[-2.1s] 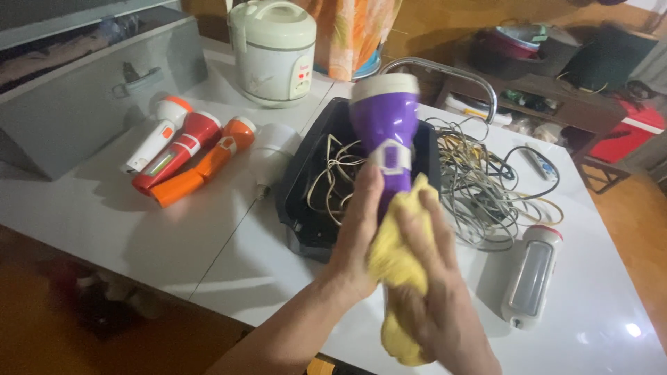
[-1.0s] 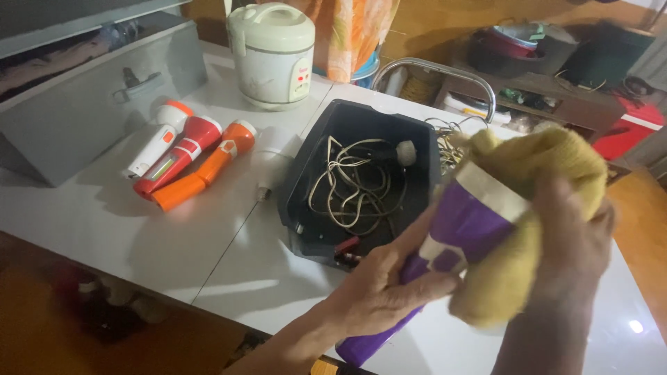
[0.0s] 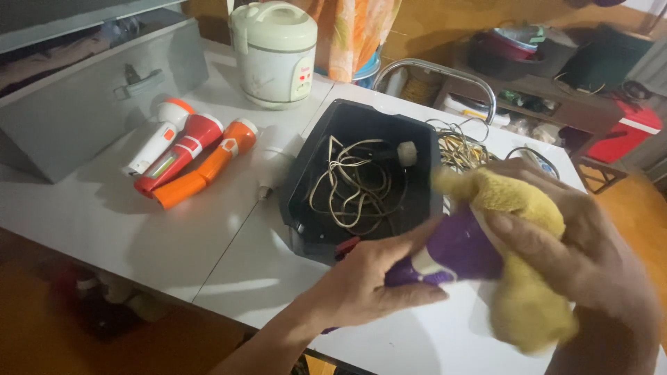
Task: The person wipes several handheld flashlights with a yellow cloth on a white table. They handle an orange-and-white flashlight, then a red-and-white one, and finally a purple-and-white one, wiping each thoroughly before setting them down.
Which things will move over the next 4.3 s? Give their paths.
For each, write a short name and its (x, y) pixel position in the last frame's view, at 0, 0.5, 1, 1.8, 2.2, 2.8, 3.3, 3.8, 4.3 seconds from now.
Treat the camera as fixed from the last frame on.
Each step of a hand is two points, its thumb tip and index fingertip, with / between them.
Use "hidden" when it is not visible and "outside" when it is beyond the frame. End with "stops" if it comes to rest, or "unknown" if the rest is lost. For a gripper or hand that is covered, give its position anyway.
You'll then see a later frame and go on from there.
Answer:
purple-and-white flashlight: (425, 269) (437, 258) (411, 220) (388, 185) (387, 179) (372, 185) (400, 201) (413, 242) (429, 277)
yellow cloth: (521, 245) (530, 253) (427, 254) (408, 308) (426, 293) (446, 265) (414, 222) (505, 197) (524, 229)
left hand: (442, 303)/(449, 223) (445, 287)/(447, 213) (407, 212)/(423, 174) (389, 170)/(401, 163) (356, 158)/(386, 145) (351, 151)/(371, 150) (366, 182)/(401, 160) (442, 260)/(430, 184) (446, 317)/(450, 236)
right hand: (508, 215)/(488, 184) (541, 190)/(486, 179) (429, 251)/(439, 214) (425, 259)/(419, 237) (400, 296)/(432, 232) (430, 290)/(447, 237) (404, 209)/(442, 146) (513, 180)/(494, 161) (506, 225)/(463, 192)

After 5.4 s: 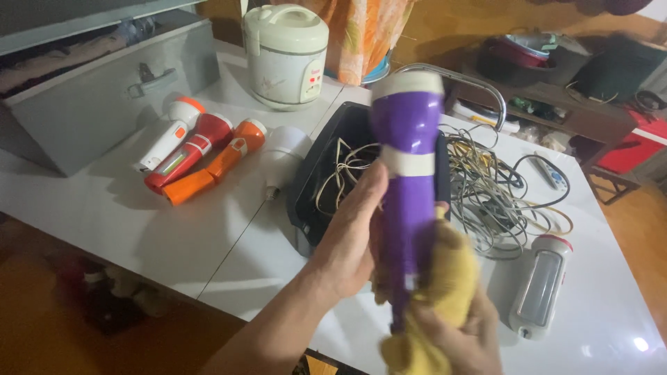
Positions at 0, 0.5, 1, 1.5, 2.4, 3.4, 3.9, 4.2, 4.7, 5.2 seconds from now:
purple-and-white flashlight: (410, 193) (386, 200) (419, 223) (411, 192) (412, 231) (443, 275) (452, 295) (448, 285) (398, 217) (388, 191)
yellow cloth: (443, 292) (469, 277) (448, 213) (405, 270) (487, 183) (572, 217) (547, 251) (567, 208) (398, 252) (413, 283)
left hand: (382, 161)/(411, 153) (374, 167)/(399, 184) (419, 217)/(441, 203) (403, 187)/(415, 182) (436, 232)/(424, 180) (458, 291)/(462, 230) (466, 331)/(471, 260) (458, 316)/(455, 249) (383, 214)/(402, 199) (376, 173)/(397, 170)
right hand: (413, 309)/(431, 236) (431, 296)/(456, 251) (460, 190)/(483, 146) (400, 277)/(429, 222) (494, 188)/(514, 154) (587, 205)/(600, 157) (487, 234)/(459, 225) (535, 195)/(513, 182) (422, 262)/(433, 214) (400, 299)/(427, 244)

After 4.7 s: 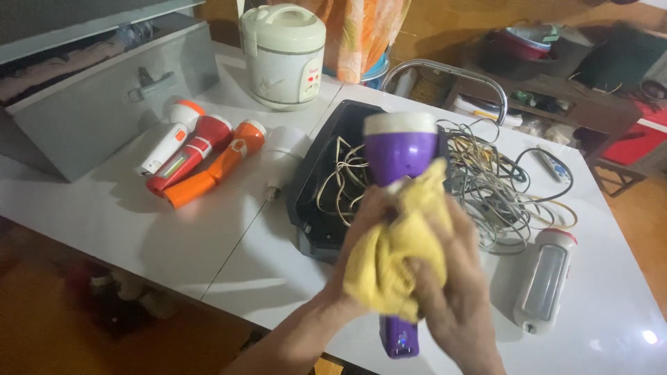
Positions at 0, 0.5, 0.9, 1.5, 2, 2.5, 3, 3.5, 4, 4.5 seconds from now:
purple-and-white flashlight: (399, 214) (388, 187) (383, 189) (406, 228) (393, 201) (380, 178) (367, 187) (406, 239) (428, 262) (416, 284)
yellow cloth: (399, 248) (415, 278) (428, 287) (419, 212) (395, 269) (405, 293) (379, 254) (456, 201) (500, 222) (490, 255)
left hand: (383, 210)/(403, 195) (376, 170)/(397, 166) (371, 166)/(394, 173) (377, 215)/(414, 195) (371, 186)/(403, 180) (364, 155)/(387, 155) (340, 151)/(377, 172) (387, 201)/(416, 193) (411, 227)/(438, 193) (442, 325)/(453, 259)
right hand: (423, 257)/(434, 210) (403, 295)/(428, 239) (444, 280)/(459, 251) (411, 200)/(434, 145) (405, 268)/(417, 209) (388, 284)/(411, 231) (381, 287)/(390, 238) (452, 201)/(471, 164) (554, 160)/(505, 144) (477, 266)/(445, 226)

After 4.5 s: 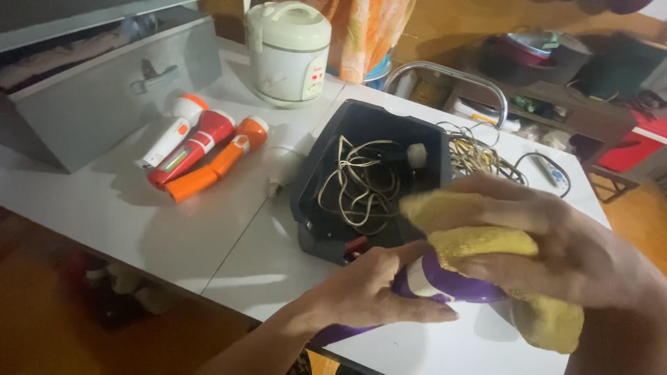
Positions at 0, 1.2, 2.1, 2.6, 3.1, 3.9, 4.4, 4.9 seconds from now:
purple-and-white flashlight: (419, 283) (394, 193) (402, 203) (418, 245) (412, 236) (424, 255) (425, 275) (436, 255)
yellow cloth: (495, 255) (406, 273) (400, 256) (476, 193) (438, 229) (512, 233) (518, 255) (497, 245)
left hand: (446, 325)/(456, 259) (378, 157)/(411, 164) (377, 174)/(420, 192) (408, 217)/(424, 219) (410, 209)/(431, 214) (440, 268)/(446, 231) (452, 303)/(457, 258) (465, 263)/(457, 220)
right hand: (482, 266)/(451, 226) (382, 311)/(394, 256) (382, 298)/(395, 243) (500, 177)/(474, 164) (431, 244)/(456, 202) (559, 185)/(526, 158) (474, 239)/(453, 207) (509, 209)/(503, 188)

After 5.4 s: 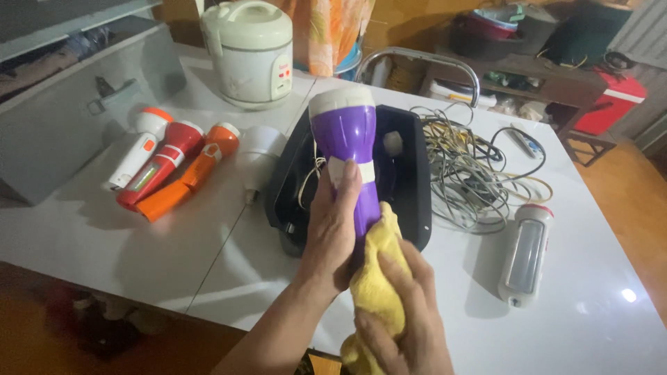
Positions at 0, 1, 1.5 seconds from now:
purple-and-white flashlight: (356, 193) (394, 214) (424, 212)
yellow cloth: (377, 286) (430, 316) (429, 266)
left hand: (349, 169)/(363, 162) (390, 184)/(403, 198) (399, 185)/(423, 188)
right hand: (366, 306)/(382, 252) (418, 322)/(411, 245) (415, 302)/(437, 236)

